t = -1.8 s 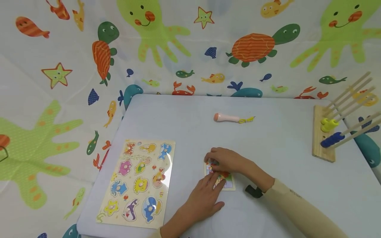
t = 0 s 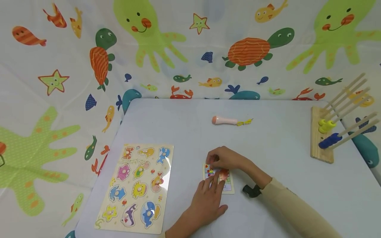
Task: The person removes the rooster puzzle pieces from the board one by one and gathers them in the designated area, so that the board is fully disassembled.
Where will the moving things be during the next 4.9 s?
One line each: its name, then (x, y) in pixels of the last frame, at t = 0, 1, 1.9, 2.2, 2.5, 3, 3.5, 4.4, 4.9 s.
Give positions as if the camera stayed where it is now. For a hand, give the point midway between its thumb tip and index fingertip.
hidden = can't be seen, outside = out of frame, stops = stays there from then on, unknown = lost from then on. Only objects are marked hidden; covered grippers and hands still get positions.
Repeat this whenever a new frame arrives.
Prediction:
jigsaw corner piece with red sun: (210, 169) (245, 162) stops
right hand: (206, 167) (242, 159) (242, 160) (242, 160) (241, 161) (241, 156) (212, 168) stops

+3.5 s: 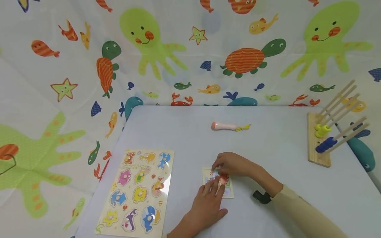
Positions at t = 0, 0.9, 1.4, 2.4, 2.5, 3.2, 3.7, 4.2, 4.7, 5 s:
blue-green jigsaw edge piece: (216, 172) (216, 171) (216, 171) (217, 173) (217, 172) (255, 166) (253, 166) stops
right hand: (213, 172) (213, 173) (213, 173) (214, 172) (216, 170) (255, 164) stops

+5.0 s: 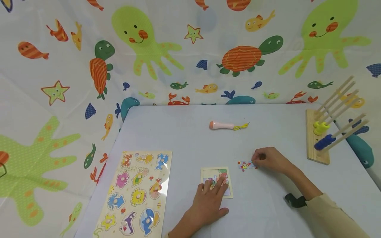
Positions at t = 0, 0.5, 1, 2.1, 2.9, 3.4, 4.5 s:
green and red jigsaw corner piece: (223, 172) (223, 172) (223, 172) (223, 171) (223, 173) (223, 173) (246, 163)
right hand: (252, 163) (252, 163) (236, 164) (218, 175) (218, 175) (221, 171) (245, 160)

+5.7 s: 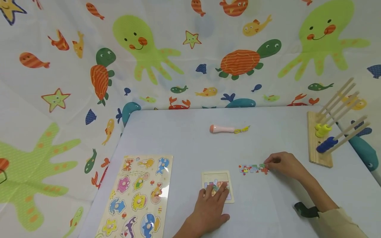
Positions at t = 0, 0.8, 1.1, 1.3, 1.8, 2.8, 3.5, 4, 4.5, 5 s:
purple and yellow jigsaw edge piece: (207, 184) (207, 184) (207, 184) (207, 184) (207, 184) (209, 187) (210, 187) (210, 187) (237, 179) (246, 179)
right hand: (263, 166) (262, 169) (262, 168) (263, 166) (223, 174) (210, 185) (209, 185) (209, 185) (237, 177) (247, 179)

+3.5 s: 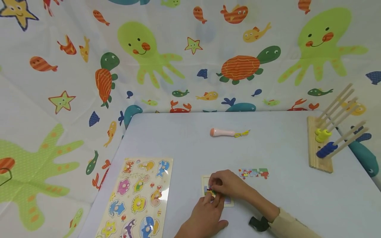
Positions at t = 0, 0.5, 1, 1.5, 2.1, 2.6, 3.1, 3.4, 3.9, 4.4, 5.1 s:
purple and yellow jigsaw edge piece: (209, 190) (210, 191) (236, 183) (245, 183) (244, 183) (245, 182) (245, 182) hidden hidden hidden hidden
right hand: (209, 189) (208, 189) (236, 181) (247, 183) (245, 182) (245, 182) (244, 180) (230, 183) (216, 188) stops

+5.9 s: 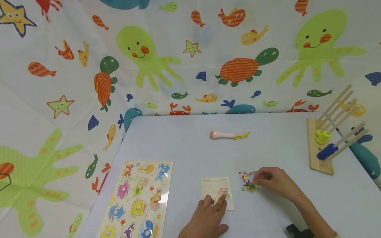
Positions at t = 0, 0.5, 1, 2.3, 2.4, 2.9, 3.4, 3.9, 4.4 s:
right hand: (251, 182) (256, 185) (256, 185) (237, 187) (230, 190) (225, 194) (225, 193) (226, 192) (226, 190)

